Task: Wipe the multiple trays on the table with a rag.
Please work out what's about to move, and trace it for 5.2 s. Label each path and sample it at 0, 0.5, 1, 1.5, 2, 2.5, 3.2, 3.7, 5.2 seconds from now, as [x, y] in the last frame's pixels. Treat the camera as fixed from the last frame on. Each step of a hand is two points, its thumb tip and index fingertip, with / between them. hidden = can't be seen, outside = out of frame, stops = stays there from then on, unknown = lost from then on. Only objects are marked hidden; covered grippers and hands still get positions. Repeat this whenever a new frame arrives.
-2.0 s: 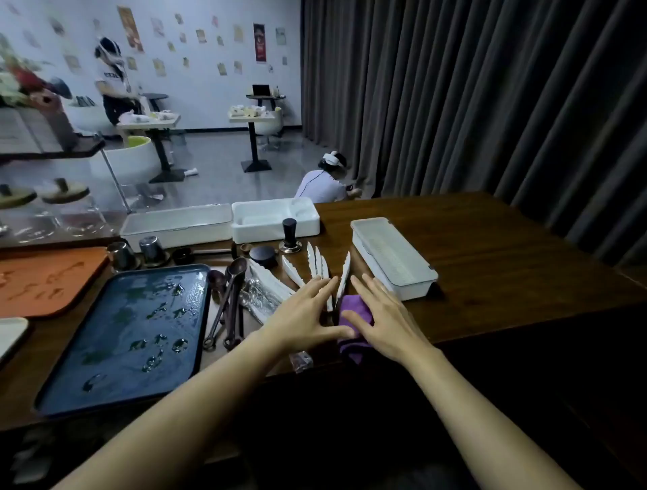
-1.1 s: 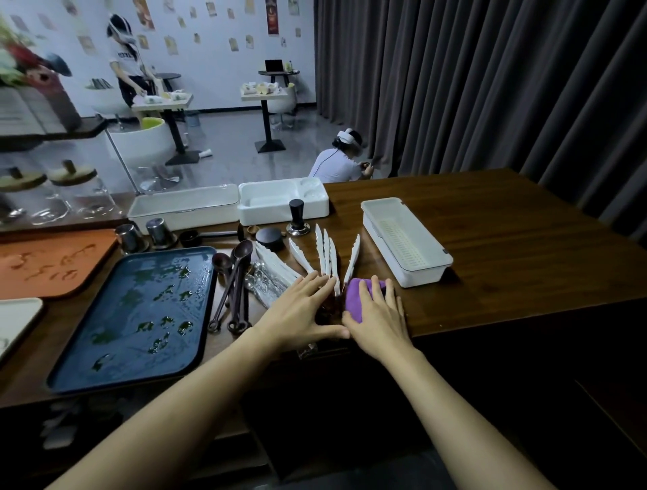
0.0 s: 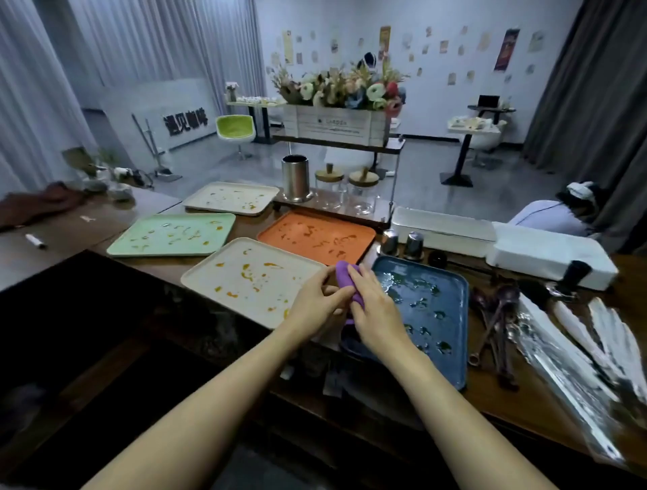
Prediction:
purple rag: [349, 286] [240, 267] [230, 247] [227, 215] [215, 198] [209, 190] [196, 194] [212, 184] [228, 186]
small off-white tray: [231, 198] [231, 198] [231, 198] [231, 198] [231, 198] [231, 198] [236, 200] [246, 207] [251, 211]
left hand: [353, 290]/[349, 271] [237, 260]/[243, 243] [231, 258]/[233, 234] [224, 222]/[224, 208] [213, 200]/[215, 188] [205, 190]/[203, 180] [194, 198]/[200, 186] [195, 204]/[200, 189] [195, 204]/[201, 189]
right hand: [353, 301]/[350, 264] [240, 268]/[247, 245] [241, 247]/[230, 221] [232, 218]/[235, 210] [207, 195]/[212, 181] [209, 189]/[211, 179] [194, 200]/[198, 194] [211, 190]/[213, 184] [224, 192]/[231, 185]

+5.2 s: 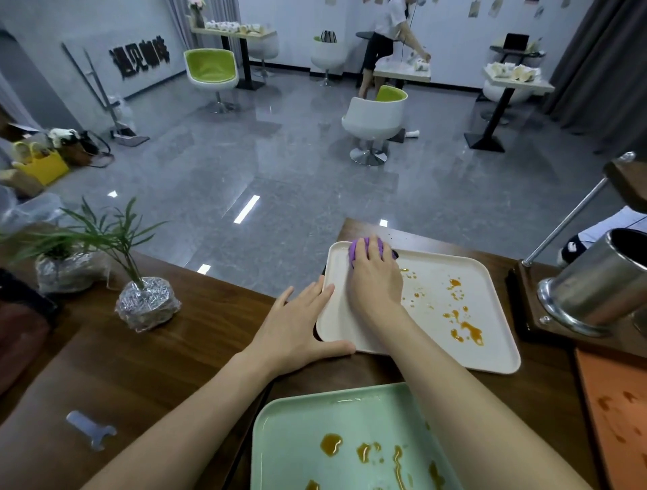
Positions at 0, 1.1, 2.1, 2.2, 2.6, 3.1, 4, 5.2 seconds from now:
purple rag: [368, 254] [411, 328] [397, 310] [405, 324] [396, 272] [459, 269] [452, 278] [392, 318]
left hand: [354, 343]/[331, 278] [367, 331]/[346, 272] [383, 336]/[359, 268] [384, 336]/[360, 269] [382, 337]/[360, 270] [383, 336]/[361, 270] [382, 335]/[360, 270] [368, 303]/[360, 268]
right hand: [357, 266]/[364, 244] [421, 342]/[397, 312] [399, 320]/[387, 296] [407, 335]/[394, 305] [393, 277]/[390, 256] [452, 279]/[448, 277] [449, 285]/[448, 268] [387, 334]/[390, 296]

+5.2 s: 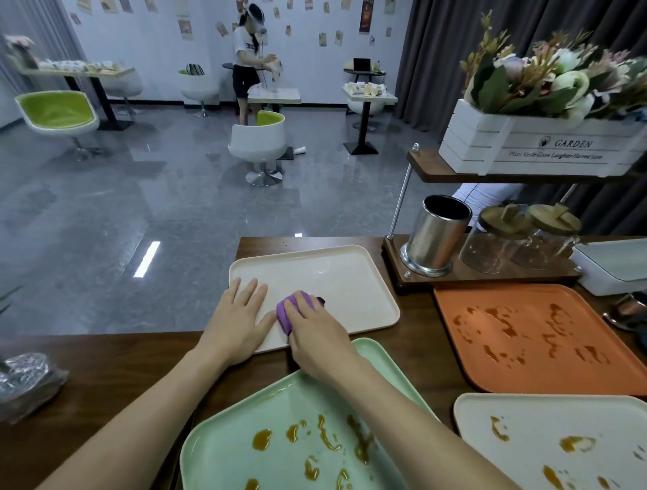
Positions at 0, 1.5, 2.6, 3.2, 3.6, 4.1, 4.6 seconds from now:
purple rag: [295, 312] [300, 305] [263, 310] [338, 294] [291, 359] [250, 475] outside
mint green tray: [313, 434] [313, 434] [313, 434] [313, 434] [313, 434] [323, 421] [326, 416]
left hand: [273, 306]/[261, 279] [261, 299]/[261, 280] [236, 306]/[230, 287] [236, 305]/[231, 288] [211, 378]/[202, 345] outside outside
right hand: [294, 327]/[289, 294] [307, 317]/[297, 290] [270, 322]/[259, 305] [344, 304]/[333, 282] [300, 374]/[276, 340] outside/[230, 459] outside

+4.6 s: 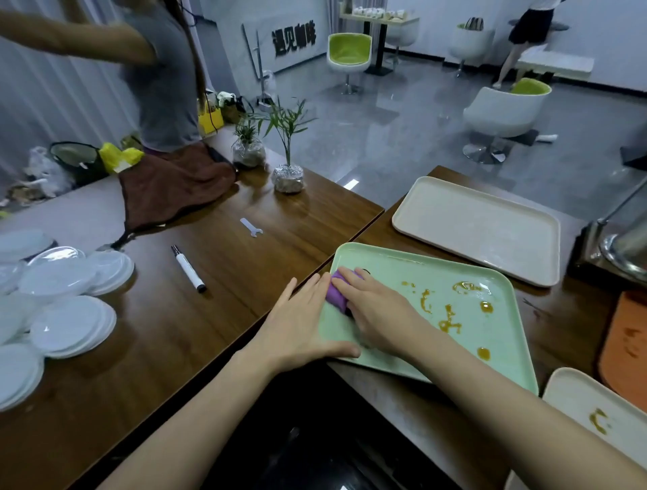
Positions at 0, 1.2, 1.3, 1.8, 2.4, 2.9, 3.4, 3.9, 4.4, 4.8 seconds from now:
purple rag: [344, 289] [377, 337] [382, 339] [390, 279] [376, 261] [461, 274] [384, 257] [477, 281] [385, 317] [488, 337]
mint green tray: [428, 316] [416, 306] [415, 306] [419, 309] [417, 312] [411, 312] [420, 312] [414, 315] [416, 315] [406, 312]
left hand: [360, 348]/[330, 269] [351, 356]/[332, 275] [353, 344]/[334, 276] [342, 308]/[341, 275] [343, 307]/[340, 273] [370, 304]/[354, 271] [378, 299]/[365, 255] [378, 297]/[363, 257] [365, 282]/[363, 257] [361, 281]/[363, 258]
right hand: [344, 309]/[330, 272] [385, 349]/[361, 319] [391, 351]/[369, 319] [396, 287]/[383, 258] [377, 271]/[374, 241] [465, 285]/[462, 262] [381, 267]/[381, 245] [476, 292]/[479, 269] [384, 333]/[384, 296] [488, 349]/[492, 318]

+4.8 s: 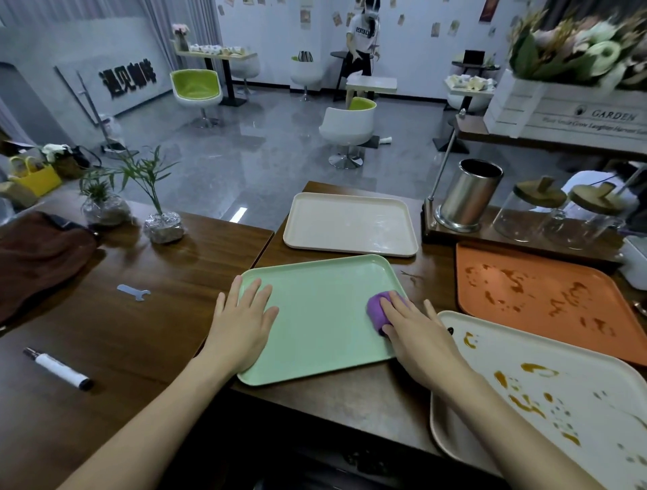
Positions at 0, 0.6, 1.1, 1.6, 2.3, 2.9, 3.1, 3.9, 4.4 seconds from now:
purple rag: [385, 311] [305, 338] [378, 296] [358, 268] [260, 303] [345, 332] [389, 313] [430, 319] [502, 386]
large cream tray: [541, 404] [541, 404] [541, 404] [541, 404] [541, 404] [541, 404] [541, 404] [541, 404] outside
left hand: [271, 305]/[267, 282] [272, 303]/[268, 282] [274, 300]/[270, 277] [246, 298]/[232, 275] [235, 287]/[231, 267] [254, 302]/[250, 282] [247, 303]/[249, 282] [311, 303]/[313, 279] [522, 484]/[436, 381]
right hand: [388, 321]/[384, 296] [306, 378]/[304, 338] [381, 309]/[378, 283] [356, 277]/[354, 265] [259, 317]/[245, 296] [352, 347]/[340, 317] [388, 324]/[387, 293] [430, 336]/[423, 296] [510, 404]/[483, 359]

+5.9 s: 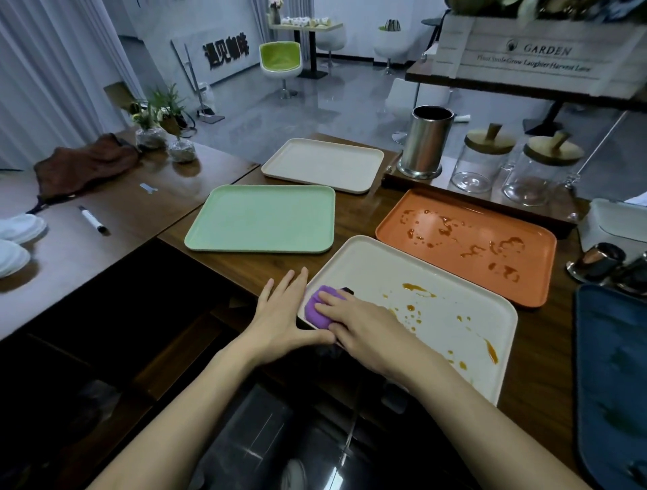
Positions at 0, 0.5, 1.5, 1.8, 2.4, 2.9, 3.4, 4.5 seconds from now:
purple rag: [323, 308] [366, 324] [359, 249] [406, 270] [426, 280] [403, 267] [408, 269] [422, 332]
large cream tray: [414, 315] [418, 312] [349, 288] [344, 292] [346, 295] [342, 288] [353, 291] [343, 305]
left hand: [337, 334]/[309, 269] [337, 319]/[326, 275] [323, 306]/[329, 272] [319, 302]/[328, 271] [349, 289]/[348, 263] [350, 289]/[350, 263] [350, 288]/[348, 261] [344, 284]/[347, 265]
right hand: [329, 319]/[311, 295] [367, 342]/[354, 305] [355, 257]/[357, 241] [405, 278]/[408, 253] [424, 286]/[430, 261] [397, 273]/[403, 252] [405, 277]/[410, 253] [413, 345]/[426, 315]

